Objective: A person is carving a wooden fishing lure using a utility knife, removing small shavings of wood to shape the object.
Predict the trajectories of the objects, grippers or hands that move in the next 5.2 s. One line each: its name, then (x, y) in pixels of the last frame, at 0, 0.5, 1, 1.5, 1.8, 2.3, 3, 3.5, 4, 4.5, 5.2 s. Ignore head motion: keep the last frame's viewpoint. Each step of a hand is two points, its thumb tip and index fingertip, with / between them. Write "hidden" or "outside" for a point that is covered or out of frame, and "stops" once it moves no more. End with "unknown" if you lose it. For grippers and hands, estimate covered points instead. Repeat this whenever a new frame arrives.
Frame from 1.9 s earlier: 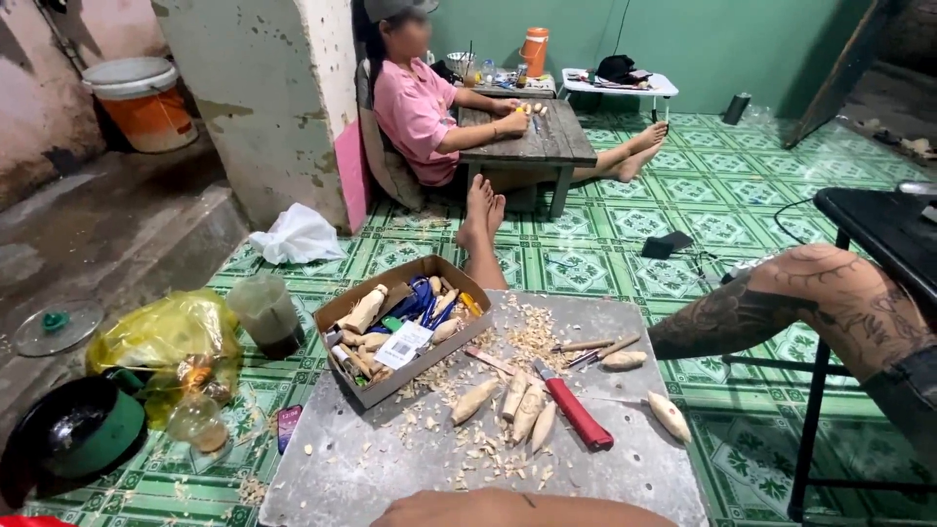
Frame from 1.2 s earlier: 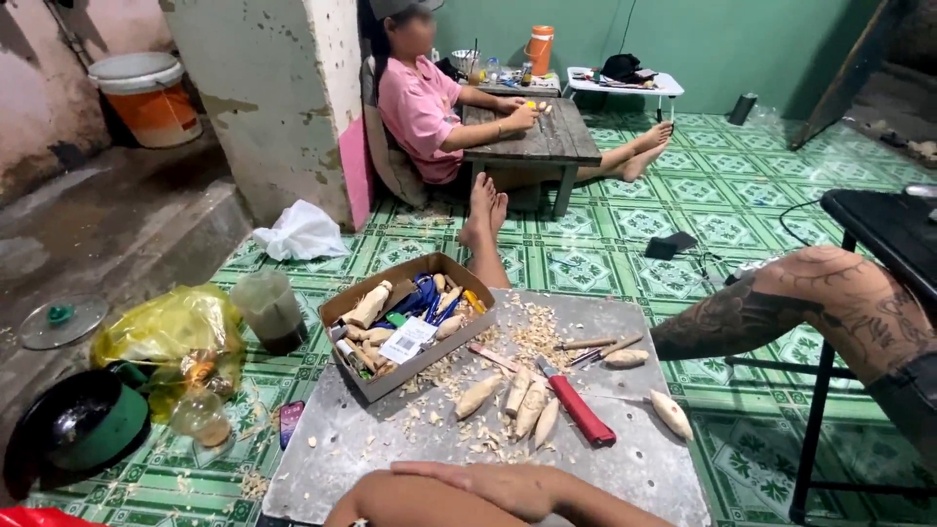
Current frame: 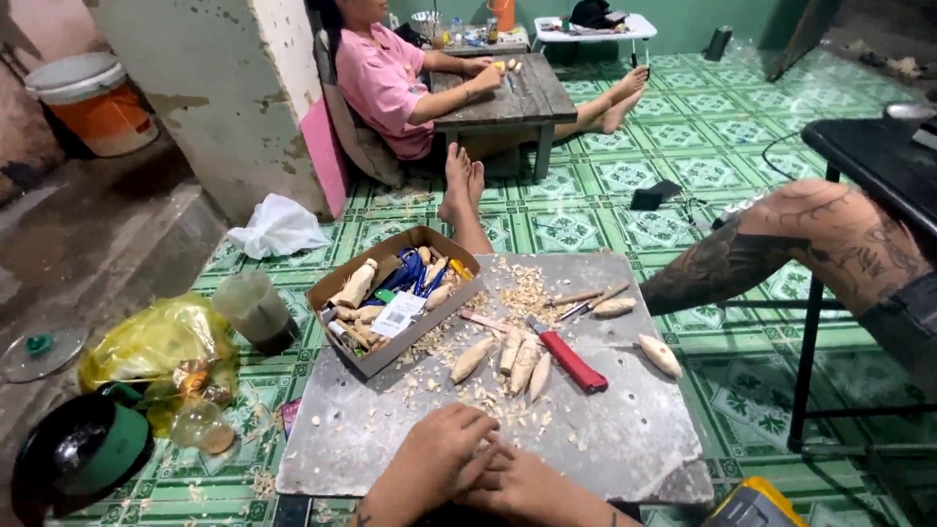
low gray work table: (490, 378) (490, 378) (490, 378) (490, 378) (488, 348) (486, 318) (481, 278) (477, 252) (475, 235) (470, 227) (472, 223)
left hand: (493, 448)/(495, 432) (466, 457)/(467, 442) (394, 447)/(390, 430) (398, 426)/(390, 409) (389, 418)/(394, 412) (395, 384)/(399, 391) (402, 331)/(406, 333) (404, 292)/(402, 298) (402, 274)/(398, 281) (401, 267)/(396, 273) (430, 257)/(421, 260)
right hand: (469, 500)/(448, 498) (501, 470)/(500, 466) (626, 449)/(620, 435) (547, 472)/(548, 410) (554, 440)/(560, 401) (551, 393)/(556, 370) (545, 334)/(549, 321) (538, 295)/(541, 288) (534, 272)/(536, 270) (532, 258)/(532, 257) (532, 248)/(530, 245)

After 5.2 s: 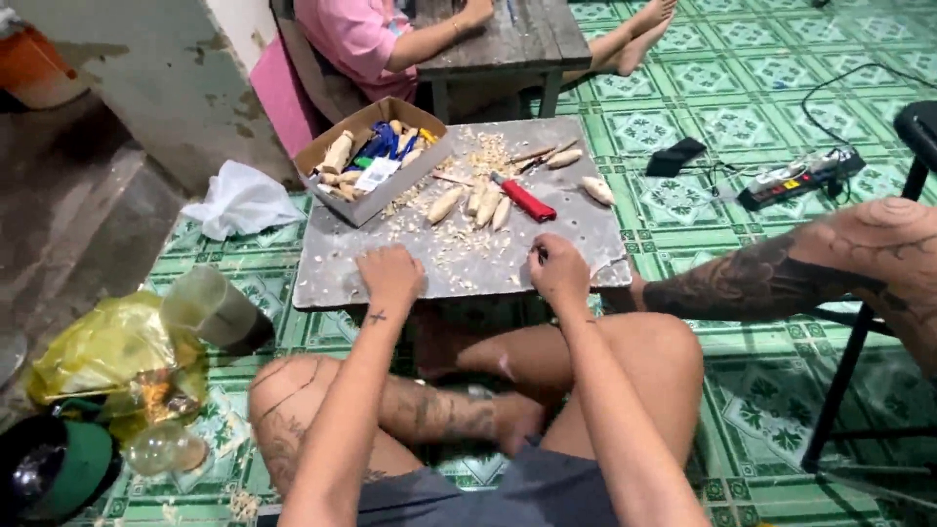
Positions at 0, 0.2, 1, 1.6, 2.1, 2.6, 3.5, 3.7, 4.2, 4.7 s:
red-handled utility knife: (524, 199) (524, 199) (524, 199) (524, 199) (524, 199) (538, 214) (515, 183) stops
tapered wooden lure blank: (445, 203) (445, 203) (445, 203) (445, 203) (445, 203) (461, 208) (476, 173) (478, 178) (479, 180) (471, 191)
low gray work table: (463, 212) (464, 208) (474, 205) (479, 232) stops
left hand: (413, 260)/(402, 262) (445, 259)/(435, 263) (474, 299)/(480, 263) (453, 304)/(481, 283) (469, 316)/(474, 293) (463, 230)/(465, 211) (487, 168)/(480, 153) (486, 175)/(483, 161) (496, 202)/(498, 191) (489, 313)/(498, 265)
right hand: (534, 252)/(532, 247) (532, 260)/(529, 251) (547, 290)/(525, 248) (543, 303)/(529, 258) (528, 313)/(526, 268) (537, 233)/(536, 207) (510, 192)/(514, 174) (510, 181)/(512, 157) (513, 179)/(515, 159) (511, 183)/(511, 168)

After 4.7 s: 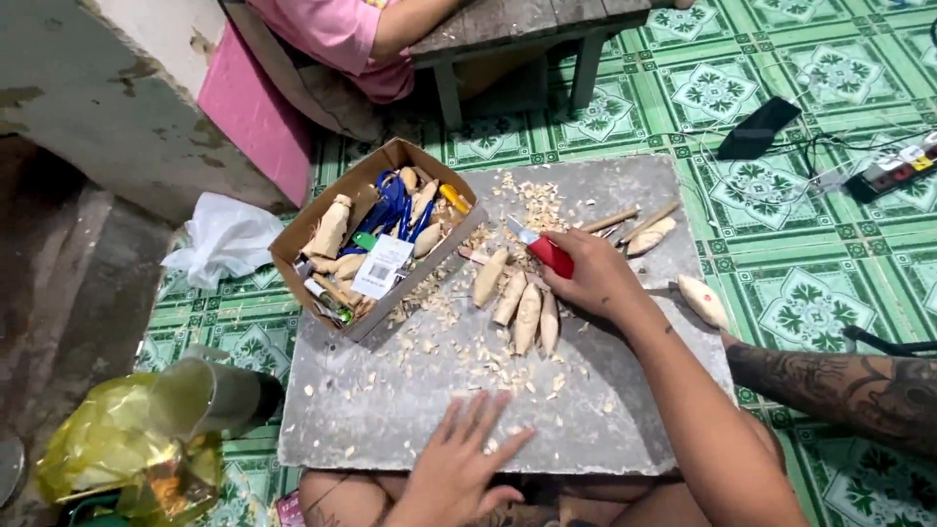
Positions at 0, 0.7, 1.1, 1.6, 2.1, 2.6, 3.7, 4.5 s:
red-handled utility knife: (548, 253) (544, 263) (545, 268) (544, 270) (547, 272) (546, 274) (536, 259) (528, 282)
tapered wooden lure blank: (490, 277) (490, 277) (490, 277) (490, 277) (490, 277) (498, 272) (462, 259) (483, 275)
left hand: (525, 495)/(533, 423) (352, 408)/(334, 358) (273, 383)/(270, 365) (406, 385)/(397, 371) (506, 329)/(510, 313) (506, 308)/(513, 290) (478, 253)/(475, 244) (514, 280)/(495, 291)
right hand: (544, 270)/(543, 238) (539, 279)/(541, 259) (539, 282)/(538, 260) (537, 284)/(541, 273) (539, 293)/(538, 263) (539, 293)/(536, 264) (531, 275)/(526, 238) (521, 296)/(512, 266)

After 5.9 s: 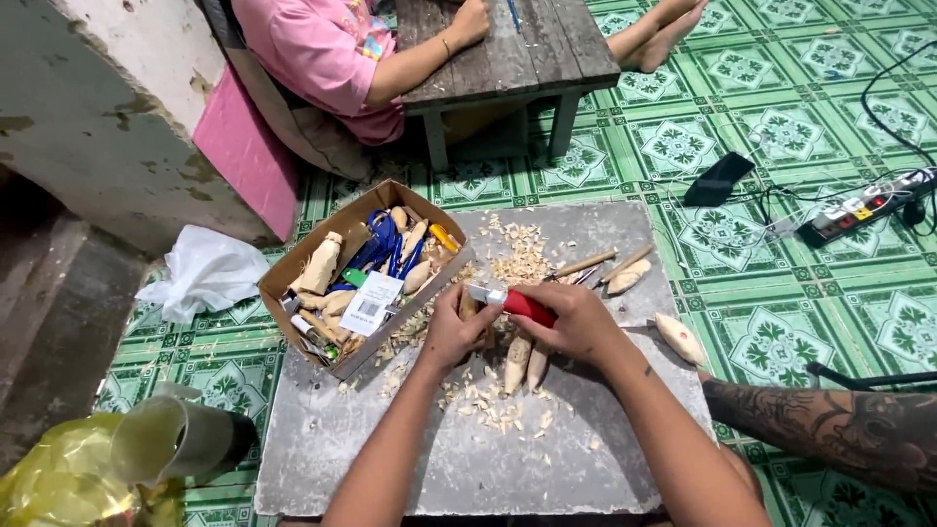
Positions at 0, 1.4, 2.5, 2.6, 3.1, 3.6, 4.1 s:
left hand: (504, 306)/(483, 306) (501, 299)/(472, 316) (457, 284)/(478, 296) (459, 284)/(478, 296) (483, 298)/(491, 287) (492, 316)/(503, 297) (506, 322)/(500, 316)

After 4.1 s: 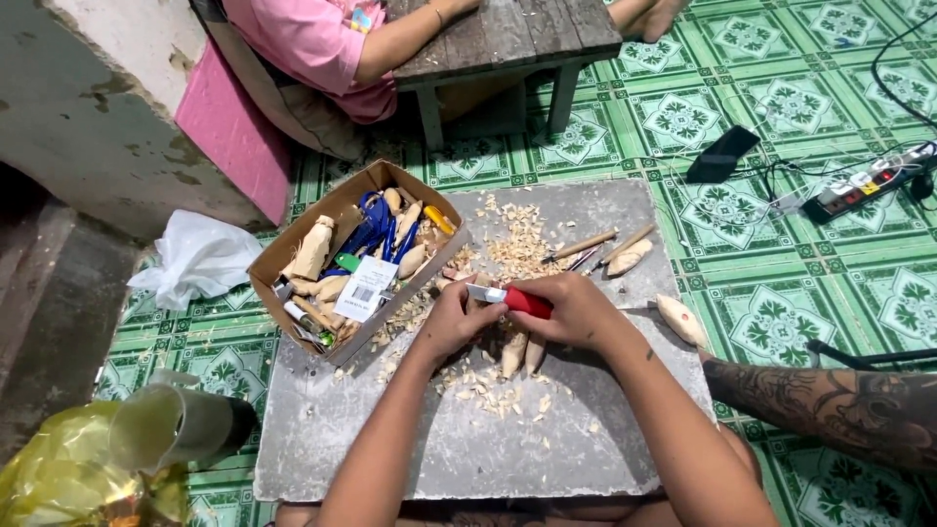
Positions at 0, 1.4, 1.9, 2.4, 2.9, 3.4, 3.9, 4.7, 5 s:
red-handled utility knife: (521, 302) (533, 279) (521, 299) (526, 294) (531, 280) (528, 289) (525, 302) (531, 275) (530, 280)
tapered wooden lure blank: (477, 293) (476, 291) (480, 290) (478, 291) (469, 279) (476, 286) (479, 293) (458, 284) (466, 281)
left hand: (504, 307)/(498, 301) (509, 293)/(486, 308) (517, 301)/(498, 299) (522, 301)/(494, 309) (487, 279)/(487, 290) (497, 289)/(497, 279) (512, 307)/(497, 308) (501, 274)/(475, 304) (477, 274)/(475, 290)
right hand: (513, 319)/(506, 292) (521, 295)/(521, 267) (518, 314)/(511, 285) (521, 309)/(516, 282) (523, 295)/(523, 268) (521, 302)/(519, 275) (518, 316)/(511, 289) (520, 293)/(520, 267) (521, 296)/(520, 267)

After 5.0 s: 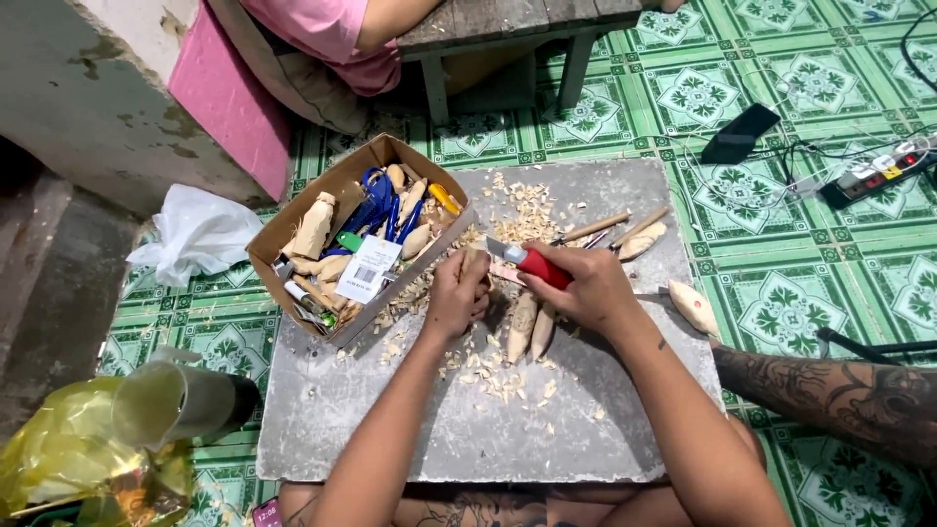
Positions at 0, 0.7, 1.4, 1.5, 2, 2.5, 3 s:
red-handled utility knife: (539, 265) (534, 275) (530, 291) (530, 290) (532, 277) (533, 278) (531, 291)
tapered wooden lure blank: (471, 265) (477, 272) (486, 275) (486, 274) (474, 272) (471, 266) (485, 278)
left hand: (483, 258)/(481, 274) (506, 279)/(498, 276) (522, 296)/(500, 292) (522, 298)/(498, 294) (520, 276)/(485, 289) (512, 275)/(486, 275) (523, 301)/(498, 298)
right hand: (528, 281)/(528, 251) (522, 290)/(520, 260) (523, 306)/(515, 278) (525, 304)/(517, 278) (525, 290)/(523, 262) (524, 293)/(523, 264) (523, 307)/(514, 279)

